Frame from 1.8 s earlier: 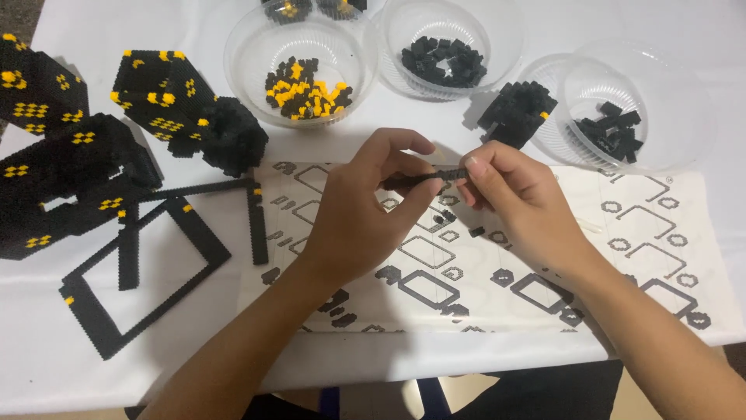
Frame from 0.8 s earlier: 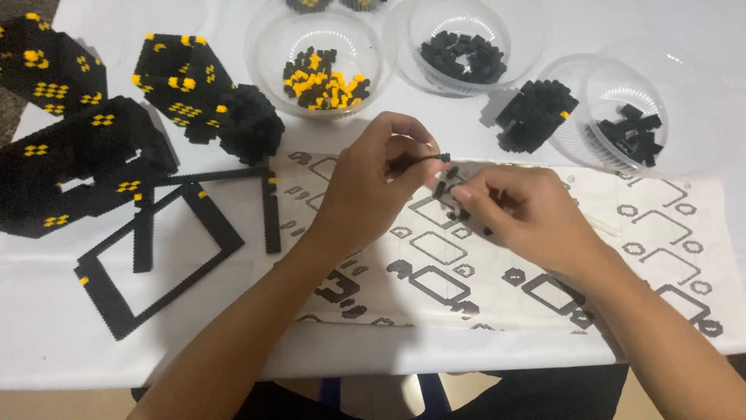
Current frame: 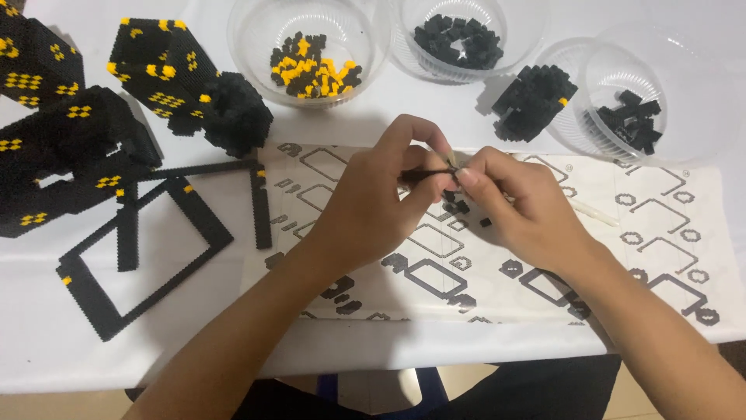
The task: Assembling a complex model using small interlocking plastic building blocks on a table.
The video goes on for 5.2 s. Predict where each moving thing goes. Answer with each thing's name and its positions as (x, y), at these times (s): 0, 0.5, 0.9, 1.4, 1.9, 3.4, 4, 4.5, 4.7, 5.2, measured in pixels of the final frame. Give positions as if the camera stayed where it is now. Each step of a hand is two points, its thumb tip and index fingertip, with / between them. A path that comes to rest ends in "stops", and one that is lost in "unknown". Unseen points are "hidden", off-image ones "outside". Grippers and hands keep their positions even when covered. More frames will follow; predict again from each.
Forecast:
thin strip of black blocks: (429, 173) (431, 167) (434, 179) (441, 167) (414, 166) (412, 166) (440, 168) (461, 168) (463, 171) hidden
small translucent pry tool: (451, 160) (440, 152) (447, 171) (448, 157) hidden hidden hidden hidden hidden (410, 153)
left hand: (447, 178)/(439, 160) (440, 174)/(429, 154) (459, 192)/(439, 170) (446, 174)/(442, 162) (432, 170)/(423, 159) (421, 174)/(420, 158) (456, 183)/(445, 159) (454, 164)/(451, 156) (455, 165)/(438, 154) (444, 161)/(433, 156)
right hand: (468, 173)/(470, 200) (447, 194)/(474, 210) (473, 170)/(477, 198) (489, 155)/(489, 186) (485, 184)/(474, 210) (494, 181)/(483, 209) (464, 169)/(455, 183) (472, 165)/(462, 172) (476, 170)/(463, 177) (468, 205)/(458, 207)

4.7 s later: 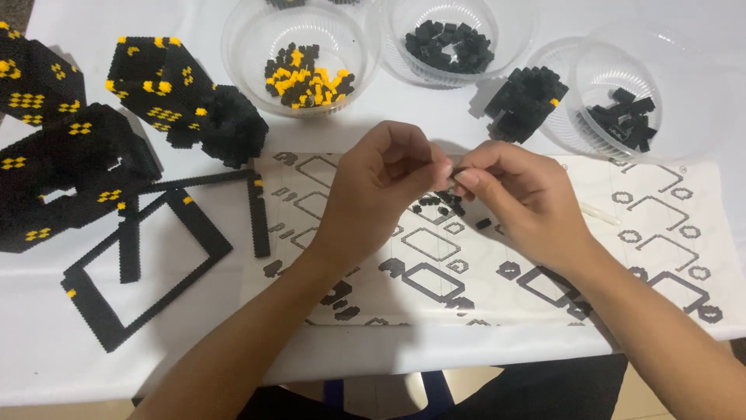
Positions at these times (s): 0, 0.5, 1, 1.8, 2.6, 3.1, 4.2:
bunch of loose black blocks: (439, 202) (439, 202) (439, 202) (454, 201) (348, 187) (343, 202) (343, 202)
small black brick: (483, 223) (483, 223) (483, 223) (483, 223) (483, 223) (466, 221) (424, 177)
small translucent pry tool: hidden (402, 158) (456, 151) hidden hidden hidden hidden
left hand: (446, 169)/(429, 159) (436, 166)/(424, 160) (413, 175)/(437, 146) (418, 203)/(446, 185) (414, 239)/(415, 196) (352, 154)/(359, 140) (385, 197)/(404, 172)
right hand: (467, 173)/(455, 181) (460, 208)/(450, 210) (482, 161)/(478, 160) (469, 197)/(460, 182) (485, 153)/(479, 154) (483, 238)/(466, 232) (458, 186)/(434, 179)

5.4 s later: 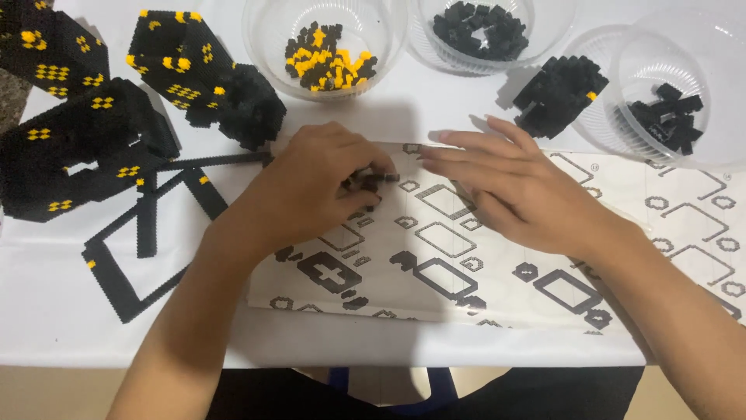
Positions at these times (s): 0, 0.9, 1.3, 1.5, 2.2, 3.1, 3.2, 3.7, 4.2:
small black block piece: hidden hidden hidden hidden hidden (481, 157) (482, 160) (481, 168) (478, 173)
left hand: (373, 202)/(390, 177) (359, 186)/(381, 174) (366, 200)/(385, 190) (367, 178)/(387, 174) (456, 194)/(460, 192) (446, 159)/(457, 137) (455, 167)/(462, 139) (468, 178)/(461, 154) (465, 180)/(464, 147)
right hand: (475, 187)/(429, 164) (491, 155)/(473, 141) (483, 162)/(464, 148) (481, 166)/(463, 154) (459, 189)/(433, 184) (494, 163)/(487, 150) (494, 163)/(497, 148) (494, 172)/(499, 155) (493, 176)/(496, 162)

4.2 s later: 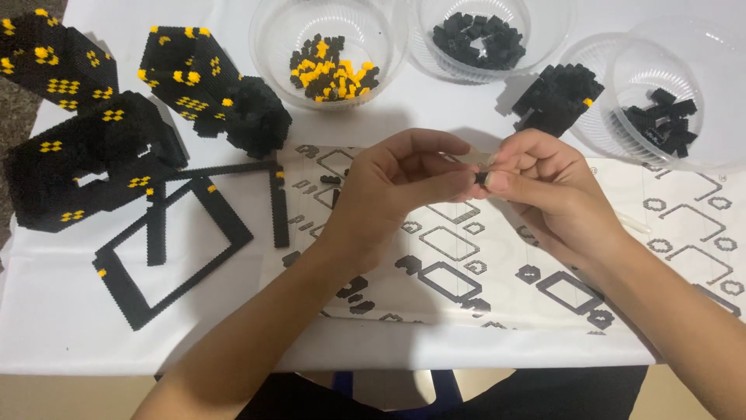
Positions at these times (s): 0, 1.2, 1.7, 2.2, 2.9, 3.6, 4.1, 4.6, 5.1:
left hand: (468, 185)/(466, 152) (467, 183)/(471, 144) (467, 180)/(473, 142) (465, 182)/(470, 143) (465, 181)/(464, 141) (466, 183)/(453, 152) stops

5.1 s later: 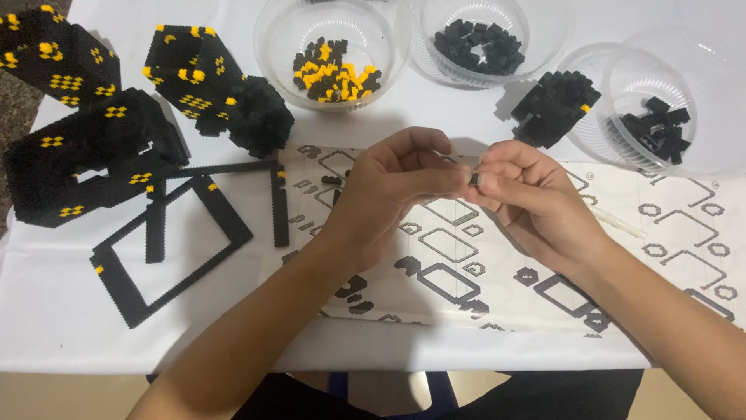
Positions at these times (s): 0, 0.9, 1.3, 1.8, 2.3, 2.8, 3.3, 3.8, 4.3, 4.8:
small white plastic hammer: (606, 217) (606, 217) (606, 217) (556, 197) (503, 181) (379, 97) (437, 184) (439, 184) (455, 181) (447, 183)
small black block piece: (474, 178) (473, 181) (476, 179) (464, 186) (453, 193) (443, 199) stops
left hand: (463, 177)/(451, 152) (462, 182)/(447, 155) (462, 186)/(465, 151) (425, 192)/(431, 195) (470, 191)/(469, 163) (383, 114)/(374, 166) (418, 205)/(430, 162) (423, 206)/(422, 164) (431, 206)/(444, 167) (408, 219)/(437, 168)
right hand: (486, 182)/(484, 161) (485, 183)/(478, 165) (482, 183)/(475, 158) (546, 195)/(551, 167) (505, 203)/(529, 177) (446, 241)/(456, 224) stops

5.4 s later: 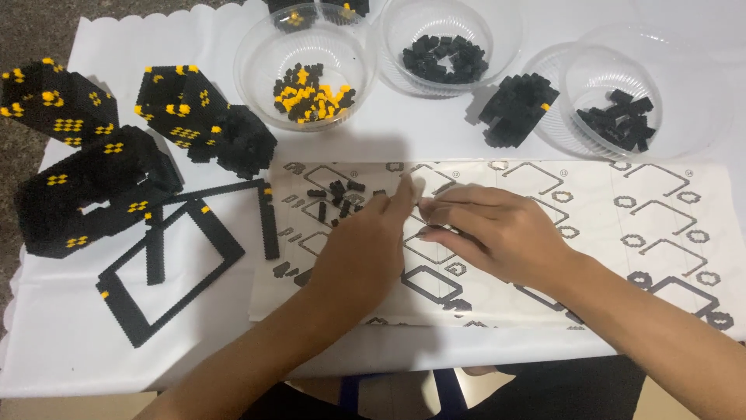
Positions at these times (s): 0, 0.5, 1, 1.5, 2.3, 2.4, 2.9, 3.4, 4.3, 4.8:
small white plastic hammer: (415, 190) (418, 192) (423, 174) (350, 177) (359, 198) (360, 197) (359, 186) (364, 189) hidden hidden
small black block piece: (418, 204) (422, 207) (416, 203) hidden hidden hidden hidden (443, 187) (441, 192) (436, 190)
left hand: (393, 227)/(410, 174) (387, 232)/(411, 176) (406, 183)/(429, 153) (354, 186)/(357, 175) (359, 207)/(370, 185) (359, 203)/(372, 183) (350, 180)/(359, 167) (324, 220)/(337, 216) (416, 191)/(415, 178) (425, 195)/(429, 176)
right hand: (424, 241)/(428, 221) (427, 240)/(430, 218) (423, 234)/(430, 222) (429, 213)/(410, 208) (442, 196)/(433, 197) (444, 197)/(433, 198) (459, 193)/(439, 195) (450, 191)/(441, 177) (453, 191)/(438, 191) (448, 195)/(451, 178)

